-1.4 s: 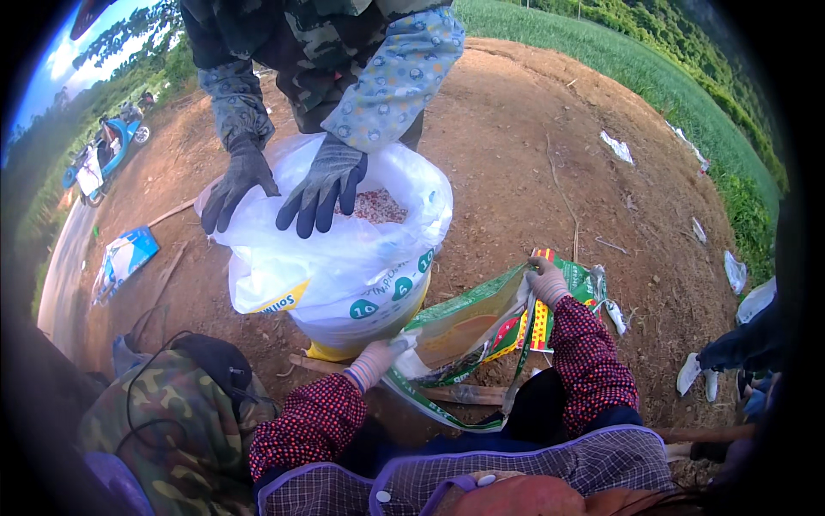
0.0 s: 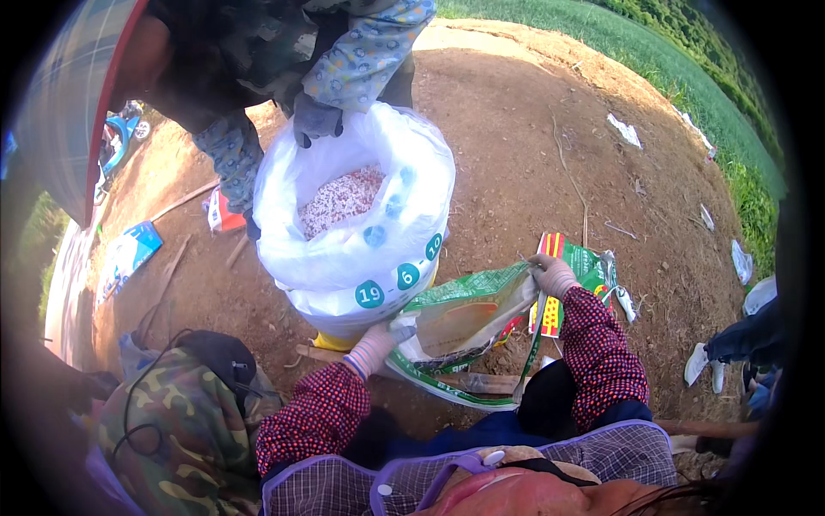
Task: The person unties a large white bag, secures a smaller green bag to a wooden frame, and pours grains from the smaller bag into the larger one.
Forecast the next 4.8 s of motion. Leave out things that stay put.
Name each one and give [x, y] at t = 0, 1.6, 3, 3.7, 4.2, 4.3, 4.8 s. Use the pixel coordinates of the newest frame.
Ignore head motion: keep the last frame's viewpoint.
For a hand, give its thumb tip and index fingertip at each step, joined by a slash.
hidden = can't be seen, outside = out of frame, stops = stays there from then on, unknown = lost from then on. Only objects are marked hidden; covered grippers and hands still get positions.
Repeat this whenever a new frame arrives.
left hand: [412, 329]/[407, 318] [399, 322]/[394, 311] [396, 337]/[394, 330] [409, 326]/[400, 307] stops
right hand: [532, 269]/[532, 260] [530, 172]/[558, 130] [519, 253]/[526, 248] [522, 260]/[525, 255] [514, 258]/[525, 257] stops

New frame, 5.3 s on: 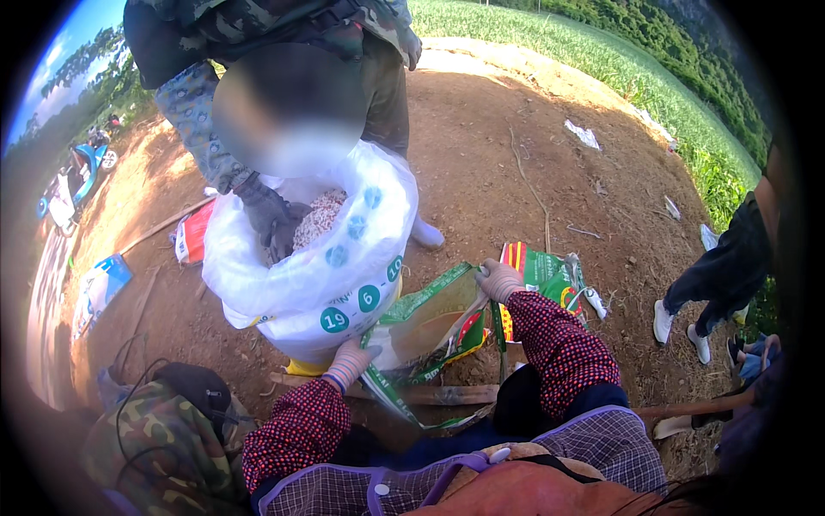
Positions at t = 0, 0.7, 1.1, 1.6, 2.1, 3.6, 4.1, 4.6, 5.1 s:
green printed bag with strap: [445, 329] [451, 324] [447, 323] [444, 328] [450, 324] [460, 329] [453, 338] [469, 317] [473, 298]
left hand: [381, 349]/[369, 329] [386, 341]/[375, 327] [381, 338]/[370, 329] [376, 340]/[366, 328] [379, 323]/[378, 334] [378, 321]/[373, 327] [385, 326]/[375, 332] [404, 345]/[393, 331] [391, 347]/[381, 329]
right hand: [479, 272]/[488, 271] [489, 268]/[497, 261] [486, 259]/[493, 256] [485, 261]/[495, 260] [484, 259]/[490, 258] [501, 264]/[502, 256] [494, 263]/[496, 257] [501, 259]/[504, 252] [489, 262]/[497, 257]

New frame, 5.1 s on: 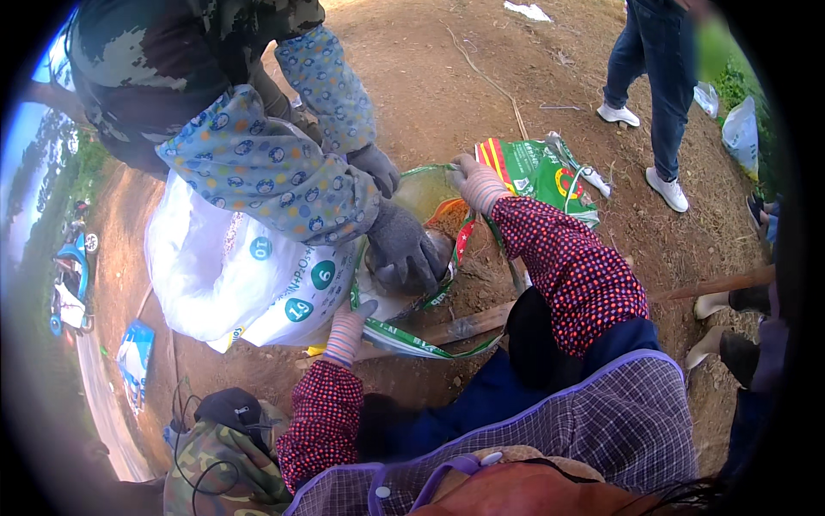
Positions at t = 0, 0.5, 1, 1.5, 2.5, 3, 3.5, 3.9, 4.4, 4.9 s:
green printed bag with strap: [445, 219] [425, 245] [421, 246] [408, 254] [400, 274] [400, 274] [400, 274] [400, 274] [400, 274] hidden
left hand: [376, 303]/[363, 287] [362, 301]/[352, 289] [349, 292]/[344, 288] [369, 294]/[355, 280] [390, 358]/[379, 345] [395, 375]/[395, 378] [269, 509]/[287, 496] [208, 508]/[230, 498] [173, 460]/[189, 466] [197, 445]/[207, 443]
right hand: [449, 174]/[457, 165] [446, 173]/[455, 167] [467, 176]/[457, 154] [427, 245]/[400, 216] [419, 199]/[400, 166] [381, 386]/[381, 376] outside/[169, 510] [325, 482]/[407, 444] [228, 347]/[272, 327] [117, 319]/[129, 306]

